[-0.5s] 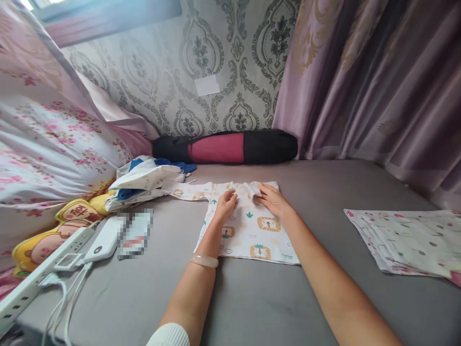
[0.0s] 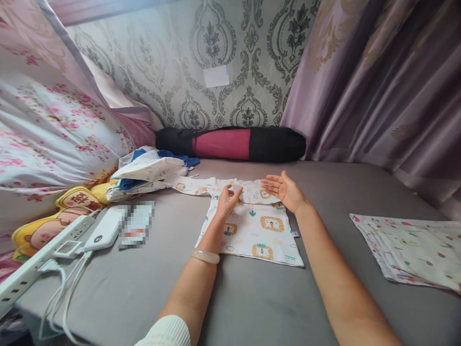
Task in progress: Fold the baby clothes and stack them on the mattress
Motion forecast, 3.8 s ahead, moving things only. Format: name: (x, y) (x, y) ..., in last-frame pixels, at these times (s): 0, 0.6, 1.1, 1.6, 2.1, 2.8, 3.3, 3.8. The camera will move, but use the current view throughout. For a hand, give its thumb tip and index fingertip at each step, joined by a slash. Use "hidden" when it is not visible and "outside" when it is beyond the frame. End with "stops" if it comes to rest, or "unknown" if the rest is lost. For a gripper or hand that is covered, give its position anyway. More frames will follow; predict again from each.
left hand: (240, 189)/(233, 185) (230, 189)/(233, 184) (227, 193)/(228, 186) stops
right hand: (284, 171)/(268, 177) (298, 174)/(285, 178) (256, 200)/(257, 191) (264, 196)/(272, 189) (259, 188)/(268, 181) (254, 186)/(262, 178) (248, 188)/(253, 181) (236, 192)/(240, 184)

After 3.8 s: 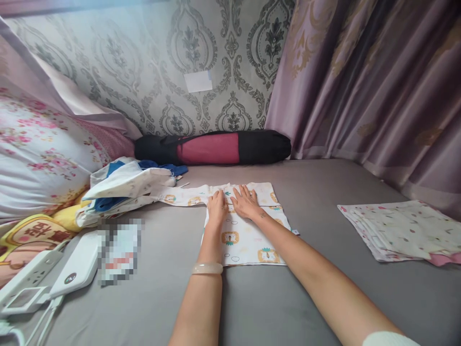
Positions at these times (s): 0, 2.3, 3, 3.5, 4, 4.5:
left hand: (223, 200)/(224, 193) (168, 196)/(166, 193) (164, 185)/(163, 184) (176, 171)/(175, 165) (206, 173)/(204, 167) (239, 199)/(240, 188)
right hand: (232, 198)/(234, 189) (220, 194)/(222, 186) (208, 195)/(208, 195) (198, 200)/(208, 192) (232, 180)/(228, 186) (255, 184)/(249, 190)

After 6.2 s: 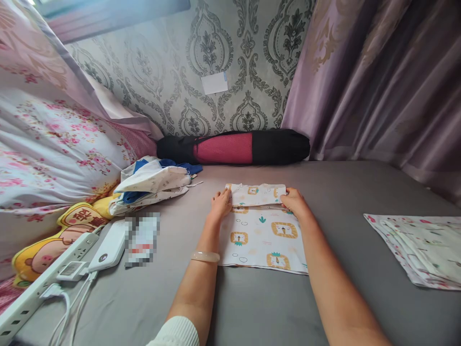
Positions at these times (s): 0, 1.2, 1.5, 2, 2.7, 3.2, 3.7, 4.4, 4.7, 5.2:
left hand: (233, 203)/(235, 195) (245, 195)/(239, 189) (242, 194)/(236, 188) (242, 194)/(236, 188) (244, 191)/(236, 186) (255, 195)/(250, 188) (252, 198)/(247, 190) (220, 208)/(220, 201) stops
right hand: (281, 199)/(279, 193) (254, 198)/(254, 190) (263, 196)/(266, 188) (275, 195)/(277, 189) (272, 192)/(278, 186) (260, 195)/(261, 187) (258, 196)/(259, 188) (250, 199)/(250, 191) (237, 207)/(237, 197) (235, 212)/(235, 200)

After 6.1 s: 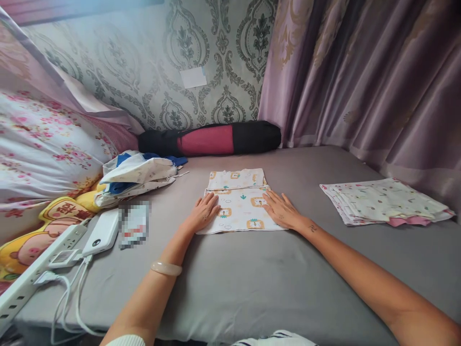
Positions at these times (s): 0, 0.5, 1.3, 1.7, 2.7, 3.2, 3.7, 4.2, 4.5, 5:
white baby shirt with lion print: (239, 200) (238, 200) (237, 197) (239, 200) (241, 195) (241, 190) stops
left hand: (218, 207)/(220, 198) (229, 229)/(230, 224) (230, 229)/(228, 222) (202, 229)/(215, 223) (204, 197)/(206, 197) (207, 184)/(209, 184) (209, 180)/(210, 180) (206, 181)/(206, 178) (227, 181)/(227, 177) (234, 186)/(234, 178)
right hand: (264, 206)/(262, 195) (264, 216)/(258, 214) (265, 217)/(262, 220) (283, 220)/(268, 217) (275, 193)/(273, 194) (269, 180)/(267, 180) (267, 176)/(266, 177) (270, 175)/(269, 173) (247, 178)/(245, 173) (237, 187)/(234, 179)

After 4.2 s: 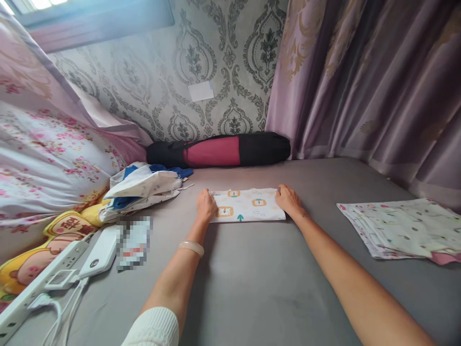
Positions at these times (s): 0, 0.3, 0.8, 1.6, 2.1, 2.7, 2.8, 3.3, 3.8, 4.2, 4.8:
left hand: (211, 196)/(210, 192) (233, 197)/(232, 192) (240, 202)/(240, 194) (230, 201)/(222, 194) (223, 201)/(217, 194) (228, 201)/(222, 194) (227, 201)/(222, 194) (230, 199)/(225, 192) (235, 202)/(230, 193) (238, 200)/(232, 192) (243, 204)/(241, 196)
right hand: (279, 192)/(278, 188) (254, 194)/(252, 188) (243, 204)/(240, 194) (256, 200)/(260, 191) (266, 199)/(272, 190) (259, 200)/(263, 191) (259, 200)/(263, 191) (255, 198)/(259, 190) (252, 201)/(254, 191) (250, 200)/(251, 191) (247, 203)/(247, 193)

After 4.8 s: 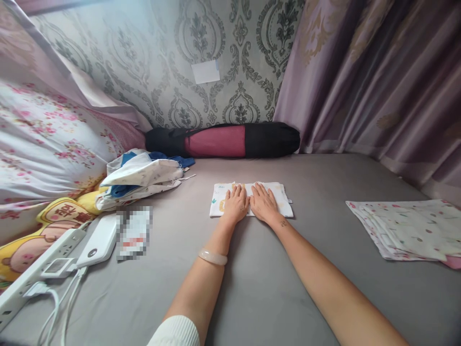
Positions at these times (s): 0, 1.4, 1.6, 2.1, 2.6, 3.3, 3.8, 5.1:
left hand: (249, 198)/(246, 189) (209, 187)/(211, 186) (207, 186)/(208, 185) (206, 185)/(206, 186) (205, 186)/(205, 186) (203, 185)/(203, 185) (207, 184)/(208, 185) (231, 189)/(235, 187)
right hand: (253, 197)/(252, 187) (227, 194)/(230, 185) (227, 194)/(231, 185) (219, 195)/(222, 186) (216, 195)/(220, 186) (211, 195)/(214, 186) (216, 196)/(220, 186) (245, 193)/(246, 184)

